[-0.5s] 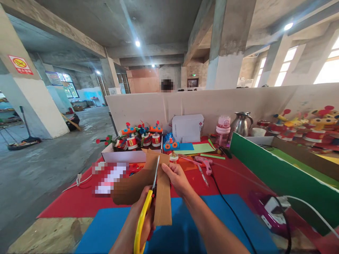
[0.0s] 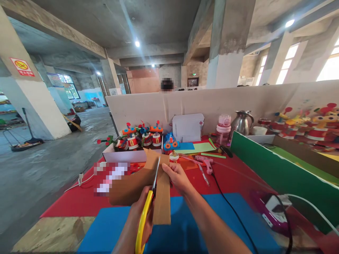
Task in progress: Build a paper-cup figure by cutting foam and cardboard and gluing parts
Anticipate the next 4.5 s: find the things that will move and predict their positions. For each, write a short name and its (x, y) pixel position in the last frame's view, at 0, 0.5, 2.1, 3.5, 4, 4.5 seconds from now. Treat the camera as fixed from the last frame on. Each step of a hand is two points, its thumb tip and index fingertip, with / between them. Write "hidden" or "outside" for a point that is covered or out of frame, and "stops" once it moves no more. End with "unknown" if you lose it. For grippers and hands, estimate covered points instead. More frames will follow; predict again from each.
scissors with yellow and red handles: (151, 193) (147, 190) (68, 219) (65, 223) (65, 223) hidden
narrow brown cardboard strip: (163, 190) (159, 193) (176, 177) (178, 173) (178, 182) (168, 191)
irregular brown cardboard sheet: (135, 184) (131, 188) (128, 200) (133, 197) (125, 150) (183, 125)
left hand: (152, 187)/(154, 188) (156, 188)/(153, 188) (71, 216)/(65, 222) (132, 208)/(129, 185) (120, 155)/(120, 143) (174, 123)/(180, 123)
right hand: (162, 163)/(164, 174) (158, 166)/(162, 177) (171, 155)/(169, 161) (174, 153)/(172, 157) (169, 159)/(168, 170) (158, 171)/(157, 183)

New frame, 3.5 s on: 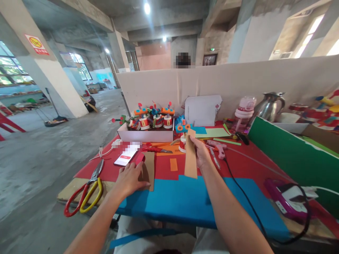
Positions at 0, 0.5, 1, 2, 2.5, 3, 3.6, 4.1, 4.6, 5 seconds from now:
scissors with yellow and red handles: (91, 185) (91, 185) hidden hidden (90, 184) (134, 158) (155, 171) (172, 181) (184, 188) (187, 186)
narrow brown cardboard strip: (191, 155) (191, 163) (180, 170) (177, 161) (176, 162) (174, 173) (169, 140) (210, 152) stops
irregular brown cardboard sheet: (147, 171) (140, 128) (199, 107) (197, 119) stops
left hand: (146, 180)/(143, 161) (135, 133)/(134, 121) (188, 105)/(195, 105) unknown
right hand: (188, 135)/(186, 140) (183, 140)/(181, 151) (172, 151)/(169, 162) (175, 145)/(173, 154) (174, 147)/(173, 154) (164, 164)/(171, 172) (171, 149)/(167, 141) (206, 152)/(204, 155) (209, 153)/(209, 163) (208, 153)/(207, 161)

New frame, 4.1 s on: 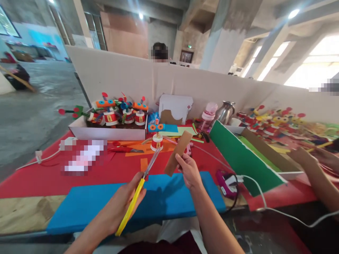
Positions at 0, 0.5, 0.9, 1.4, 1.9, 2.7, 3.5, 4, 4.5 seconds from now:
scissors with yellow and red handles: (142, 181) (154, 185) (157, 182) (157, 181) (158, 181) (159, 179) (157, 181) stops
narrow brown cardboard strip: (179, 153) (180, 154) (180, 154) (178, 154) (179, 154) (176, 156) (173, 158) (170, 161) (169, 162)
left hand: (146, 183)/(142, 189) (146, 197)/(153, 181) (149, 192)/(155, 177) (150, 187)/(155, 174) (151, 187)/(156, 180) (156, 188)/(159, 177) (150, 189)/(155, 180) stops
right hand: (175, 154)/(173, 155) (178, 155)/(177, 163) (177, 155)/(175, 160) (176, 154)/(174, 160) (176, 154)/(174, 159) (172, 157)/(171, 164) (173, 157)/(171, 165) (171, 158)/(171, 165) (169, 159)/(171, 167)

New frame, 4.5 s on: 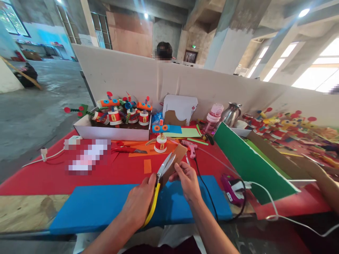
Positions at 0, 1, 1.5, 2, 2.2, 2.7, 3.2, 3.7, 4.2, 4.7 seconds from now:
scissors with yellow and red handles: (158, 183) (157, 185) (156, 184) (159, 185) (159, 186) (158, 185) (159, 186) (128, 167) (132, 169) (147, 178)
narrow brown cardboard strip: (174, 165) (173, 165) (170, 170) (173, 172) (172, 173) (169, 175) (168, 180) (174, 188) (163, 161) (180, 152)
left hand: (154, 191)/(157, 181) (152, 192)/(156, 182) (158, 187)/(155, 185) (158, 189)/(157, 187) (157, 191)/(157, 188) (159, 188)/(156, 186) (156, 191)/(156, 185) (141, 172)/(141, 158) (146, 172)/(141, 161) (155, 175)/(153, 171)
right hand: (174, 162)/(176, 171) (174, 162)/(174, 170) (172, 164)/(173, 172) (175, 165)/(176, 175) (175, 165)/(176, 175) (172, 166)/(170, 173) (172, 167)/(170, 174) (170, 167)/(167, 169) (166, 171)/(164, 177) (175, 162)/(174, 165)

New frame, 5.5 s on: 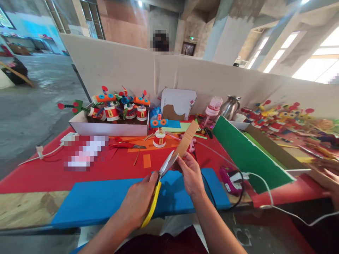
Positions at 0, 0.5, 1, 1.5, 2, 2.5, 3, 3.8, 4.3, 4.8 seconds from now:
narrow brown cardboard strip: (183, 147) (184, 145) (185, 144) (182, 147) (182, 150) (182, 150) (182, 153) (180, 156) (179, 158) (175, 164)
right hand: (177, 155)/(176, 155) (177, 156)/(176, 155) (177, 156)/(176, 155) (177, 155)/(177, 159) (176, 159)/(177, 163) (180, 154)/(179, 158) (181, 155)/(181, 163) (178, 158)/(178, 167) (179, 156)/(179, 163) (174, 162)/(175, 171)

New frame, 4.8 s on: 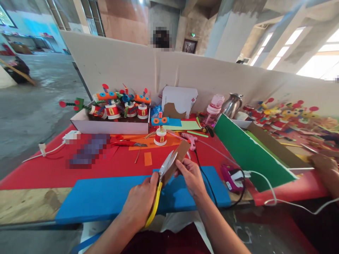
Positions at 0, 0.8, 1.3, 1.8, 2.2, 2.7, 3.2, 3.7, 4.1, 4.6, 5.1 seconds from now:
scissors with yellow and red handles: (159, 183) (160, 183) (161, 183) (162, 184) (160, 181) (161, 181) (161, 182) (144, 166) (133, 162) (79, 159) (22, 194)
narrow brown cardboard strip: (176, 162) (177, 163) (175, 166) (175, 169) (171, 169) (171, 172) (170, 174) (163, 183) (151, 169) (143, 144) (152, 146)
left hand: (153, 189)/(157, 182) (155, 190)/(158, 183) (158, 186)/(158, 182) (155, 188)/(159, 181) (160, 184)/(158, 180) (155, 183)/(156, 179) (156, 184)/(157, 182) (157, 176)/(154, 162) (151, 166)/(143, 157) (84, 164)/(73, 157) (24, 192)/(20, 193)
right hand: (175, 159)/(177, 168) (178, 159)/(178, 167) (174, 161)/(172, 170) (177, 161)/(174, 170) (176, 158)/(176, 167) (175, 161)/(174, 171) (173, 162)/(174, 173) (168, 157)/(166, 165) (153, 172)/(157, 174) (147, 148)/(149, 149) (152, 149)/(154, 149)

